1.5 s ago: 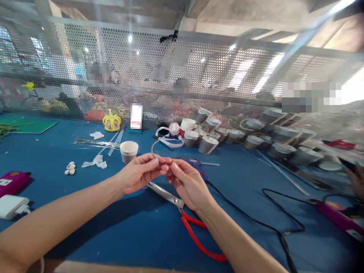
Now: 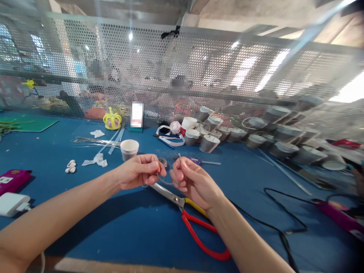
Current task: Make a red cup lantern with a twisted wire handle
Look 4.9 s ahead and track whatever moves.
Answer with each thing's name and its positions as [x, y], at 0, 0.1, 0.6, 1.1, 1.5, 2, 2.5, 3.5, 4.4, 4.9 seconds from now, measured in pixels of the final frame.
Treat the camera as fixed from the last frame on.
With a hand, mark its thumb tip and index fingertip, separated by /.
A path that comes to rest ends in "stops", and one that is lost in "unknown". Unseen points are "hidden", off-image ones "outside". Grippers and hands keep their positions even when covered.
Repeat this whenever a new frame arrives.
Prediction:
short twine-wrapped wire: [168, 184] [166, 187] [166, 183] [165, 174] [166, 174] [167, 177] [166, 172] [163, 169] [160, 176] [159, 176]
left hand: [159, 165]/[155, 169] [159, 167]/[155, 172] [159, 166]/[156, 171] [158, 161]/[158, 161] [159, 161]/[157, 160] [160, 163]/[159, 162] [160, 160]/[158, 160] [162, 162]/[162, 165] [157, 156]/[158, 159] [155, 157]/[157, 160]
right hand: [180, 162]/[179, 168] [179, 163]/[179, 170] [180, 162]/[180, 170] [179, 159]/[178, 165] [178, 158]/[180, 165] [180, 159]/[178, 170] [175, 159]/[175, 165] [172, 160]/[171, 164] [167, 165]/[166, 165] [166, 165]/[165, 167]

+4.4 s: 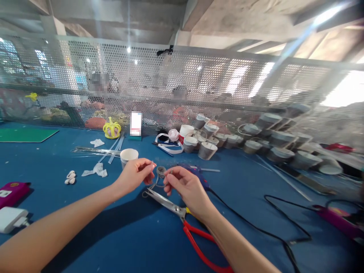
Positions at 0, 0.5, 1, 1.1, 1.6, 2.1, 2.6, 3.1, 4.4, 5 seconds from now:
short twine-wrapped wire: [159, 185] [159, 186] [158, 171] [161, 176] [162, 176] [163, 174] [161, 174] [160, 178] [163, 174] [164, 173]
left hand: [156, 165]/[157, 168] [154, 166]/[156, 169] [158, 168]/[158, 168] [158, 168]/[160, 172] [162, 172]/[159, 176] [160, 167]/[161, 170] [158, 166]/[158, 166] [157, 165]/[157, 168] [157, 169]/[156, 169] [159, 167]/[161, 174]
right hand: [166, 174]/[165, 174] [165, 174]/[164, 176] [174, 164]/[172, 167] [170, 166]/[169, 169] [169, 167]/[168, 170] [172, 167]/[170, 168] [166, 171]/[164, 172] [160, 175]/[162, 180] [170, 169]/[169, 170] [168, 169]/[167, 167]

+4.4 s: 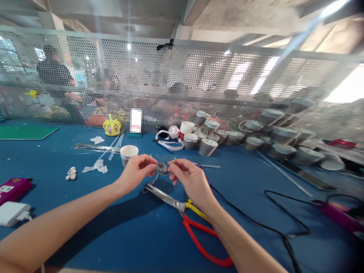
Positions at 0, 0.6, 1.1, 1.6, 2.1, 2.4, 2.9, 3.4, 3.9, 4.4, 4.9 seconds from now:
short twine-wrapped wire: [163, 170] [163, 169] [162, 175] [161, 184] [162, 163] [162, 163] [156, 168] [152, 170] stops
blue hot glue gun: [195, 165] [195, 165] [195, 165] [195, 165] [195, 165] [197, 166] [194, 140] [186, 163] [184, 163] [181, 161] [174, 158]
left hand: [157, 165]/[156, 165] [159, 163]/[161, 170] [166, 176]/[165, 186] [166, 172]/[165, 180] [167, 168]/[165, 170] [166, 165]/[165, 172] [159, 172]/[161, 177] [155, 171]/[157, 177] stops
right hand: [169, 164]/[169, 165] [168, 164]/[167, 162] [163, 172]/[164, 176] [165, 166]/[166, 170] [198, 159]/[199, 160] [197, 174]/[198, 173] [187, 164]/[185, 168] [188, 190]/[186, 186] [188, 189]/[187, 185] [189, 184]/[184, 186] [181, 179]/[182, 183]

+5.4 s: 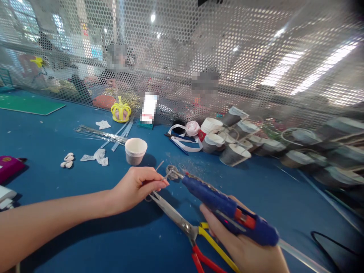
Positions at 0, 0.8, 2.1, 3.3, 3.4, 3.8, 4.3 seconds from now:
short twine-wrapped wire: [163, 179] [163, 178] [159, 189] [153, 175] stops
blue hot glue gun: [227, 208] [227, 209] [233, 205] [247, 210] [245, 209] stops
left hand: [165, 184]/[167, 188] [166, 184]/[167, 188] [166, 176]/[169, 186] [151, 163]/[159, 165] stops
right hand: [203, 205]/[203, 208] [205, 204]/[201, 208] [208, 208]/[200, 202] [207, 204]/[212, 218] [208, 203]/[211, 219] [207, 206]/[216, 233] [208, 206]/[215, 233]

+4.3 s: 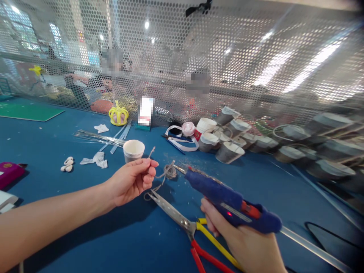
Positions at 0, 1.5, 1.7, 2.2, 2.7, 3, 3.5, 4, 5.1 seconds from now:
short twine-wrapped wire: [151, 173] [153, 176] [154, 176] [153, 175] [153, 175] [154, 176] [152, 175] [151, 173] [143, 162]
blue hot glue gun: [231, 199] [235, 204] [235, 203] [231, 202] [228, 204] [234, 203] [235, 201] [232, 199] [210, 171]
left hand: [150, 162]/[156, 164] [152, 165]/[158, 167] [152, 166]/[158, 168] [152, 165]/[158, 167] [152, 163]/[157, 166] [152, 166]/[159, 169] [151, 163]/[157, 166] [151, 162]/[156, 164] [148, 145]/[153, 152]
right hand: [202, 200]/[210, 225] [205, 201]/[218, 233] [206, 200]/[212, 225] [206, 202]/[210, 222] [201, 204]/[212, 229] [205, 202]/[215, 231] [205, 201]/[214, 227] [206, 202]/[214, 230] [208, 171]/[212, 183]

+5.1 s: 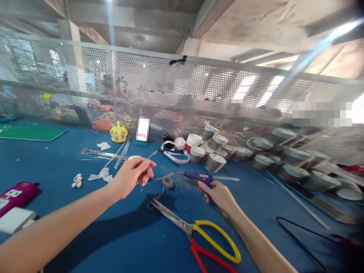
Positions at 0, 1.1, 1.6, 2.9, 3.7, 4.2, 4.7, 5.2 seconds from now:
short twine-wrapped wire: [148, 174] [141, 161] [138, 152] [140, 145] [137, 154] stops
left hand: [151, 161]/[155, 166] [154, 152]/[152, 156] [141, 150]/[139, 152] [135, 146]/[135, 146] [133, 152]/[133, 153] [132, 155]/[133, 156] [135, 158]/[133, 156] [139, 175]/[136, 157]
right hand: [198, 180]/[203, 190] [157, 154]/[157, 155] [148, 149]/[149, 152] [146, 147]/[145, 148] [142, 152]/[141, 153] [142, 155]/[141, 156] [145, 156]/[143, 157] [146, 159]/[146, 161]

